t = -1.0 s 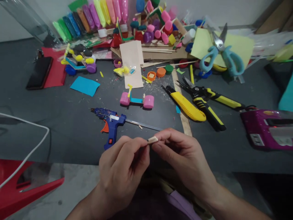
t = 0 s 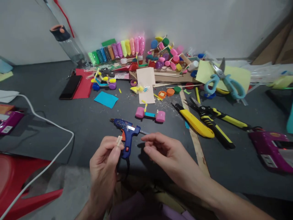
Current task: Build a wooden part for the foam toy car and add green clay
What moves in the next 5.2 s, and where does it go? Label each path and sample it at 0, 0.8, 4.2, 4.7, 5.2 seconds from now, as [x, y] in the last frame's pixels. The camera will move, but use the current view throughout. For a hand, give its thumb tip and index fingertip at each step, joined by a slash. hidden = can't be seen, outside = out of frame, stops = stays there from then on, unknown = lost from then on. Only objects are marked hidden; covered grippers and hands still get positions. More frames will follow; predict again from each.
blue hot glue gun: [128, 130] [137, 126] hidden hidden [173, 138]
wooden part of short glued sticks: [119, 141] [128, 144] [127, 127] stops
left hand: [118, 144]/[123, 151] [130, 148]/[131, 158] [125, 130]/[129, 137] [125, 130]/[129, 135] [125, 130]/[130, 134]
right hand: [144, 146]/[140, 143] [132, 141]/[132, 142] unknown

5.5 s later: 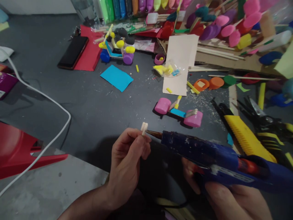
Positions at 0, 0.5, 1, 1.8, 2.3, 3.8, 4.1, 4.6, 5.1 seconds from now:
blue hot glue gun: [216, 162] [217, 163] [245, 142] [95, 91] stops
wooden part of short glued sticks: [144, 128] [144, 128] [136, 131] [81, 163] [171, 164] [165, 153] stops
single short wooden stick piece: hidden hidden [174, 153] [173, 148] [172, 146] [168, 152] stops
left hand: [140, 133]/[147, 141] [140, 133]/[147, 141] [134, 138]/[140, 150] [86, 169]/[91, 180] [163, 170]/[159, 183] [161, 158]/[163, 148] [162, 156]/[164, 148] stops
right hand: [200, 175]/[187, 169] [199, 177]/[186, 172] [267, 170]/[191, 158] [96, 101]/[95, 107] [179, 152]/[173, 147] [177, 151]/[173, 155] [174, 151]/[172, 154] [173, 149]/[172, 156] [172, 149]/[170, 153]

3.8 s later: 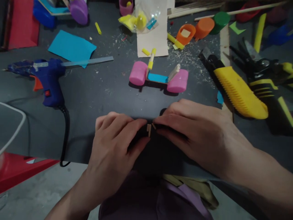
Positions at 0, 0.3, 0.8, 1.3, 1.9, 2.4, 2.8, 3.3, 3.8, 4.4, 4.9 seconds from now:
wooden part of short glued sticks: [149, 129] [149, 128] [149, 127] [149, 127] [150, 128] [150, 128] [149, 127] [149, 127] [147, 130] [171, 128] hidden
left hand: [146, 134]/[147, 123] [147, 132]/[148, 124] [146, 130]/[149, 123] [146, 130]/[148, 124] [147, 130]/[149, 127] [147, 131]/[150, 128] [147, 131]/[148, 120] [137, 131]/[141, 134] [133, 131]/[138, 136] [152, 142]/[158, 131] [214, 133]/[241, 124]
right hand: [161, 123]/[160, 129] [158, 123]/[159, 128] [157, 122]/[158, 129] [156, 122]/[157, 127] [156, 122]/[155, 127] [156, 121]/[155, 127] [169, 118]/[165, 120] [149, 136]/[161, 139] [158, 127]/[156, 131] [181, 128]/[182, 133] unknown

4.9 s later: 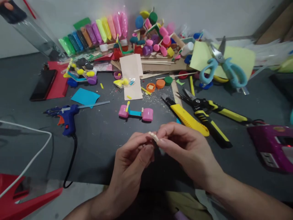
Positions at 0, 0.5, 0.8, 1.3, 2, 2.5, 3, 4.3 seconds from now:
wooden part of short glued sticks: [154, 137] [161, 134] [161, 137] [159, 138] [152, 147] [150, 156] [154, 157] [147, 142]
left hand: [151, 145]/[159, 139] [162, 143]/[158, 137] [166, 145]/[159, 139] [157, 141]/[156, 144] [152, 147]/[156, 153] [153, 158]/[152, 163] [148, 153]/[151, 161] [142, 127]/[141, 135]
right hand: [154, 138]/[156, 143] [162, 137]/[163, 145] [162, 141]/[160, 146] [159, 143]/[160, 148] [163, 143]/[156, 143] [157, 161]/[145, 154] [157, 160]/[149, 157] [160, 125]/[162, 131]

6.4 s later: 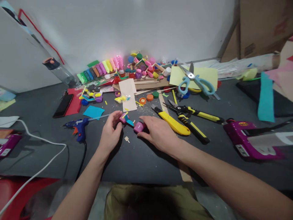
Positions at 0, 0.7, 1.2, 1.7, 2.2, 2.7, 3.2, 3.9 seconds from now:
blue hot glue gun: [80, 126] [80, 126] [80, 126] [78, 126] [124, 138] [166, 142] [160, 141] [160, 137]
left hand: [123, 122]/[122, 112] [115, 121]/[115, 115] [88, 132]/[83, 128] [78, 136]/[78, 140] [129, 170]/[129, 171] [119, 129]/[124, 122] [125, 124]/[131, 121] [126, 123]/[132, 119]
right hand: [138, 133]/[139, 120] [133, 133]/[132, 123] [142, 122]/[140, 120] [132, 131]/[132, 131] [116, 156]/[109, 150] [158, 156]/[150, 150] [157, 147]/[148, 149] [158, 142]/[149, 144]

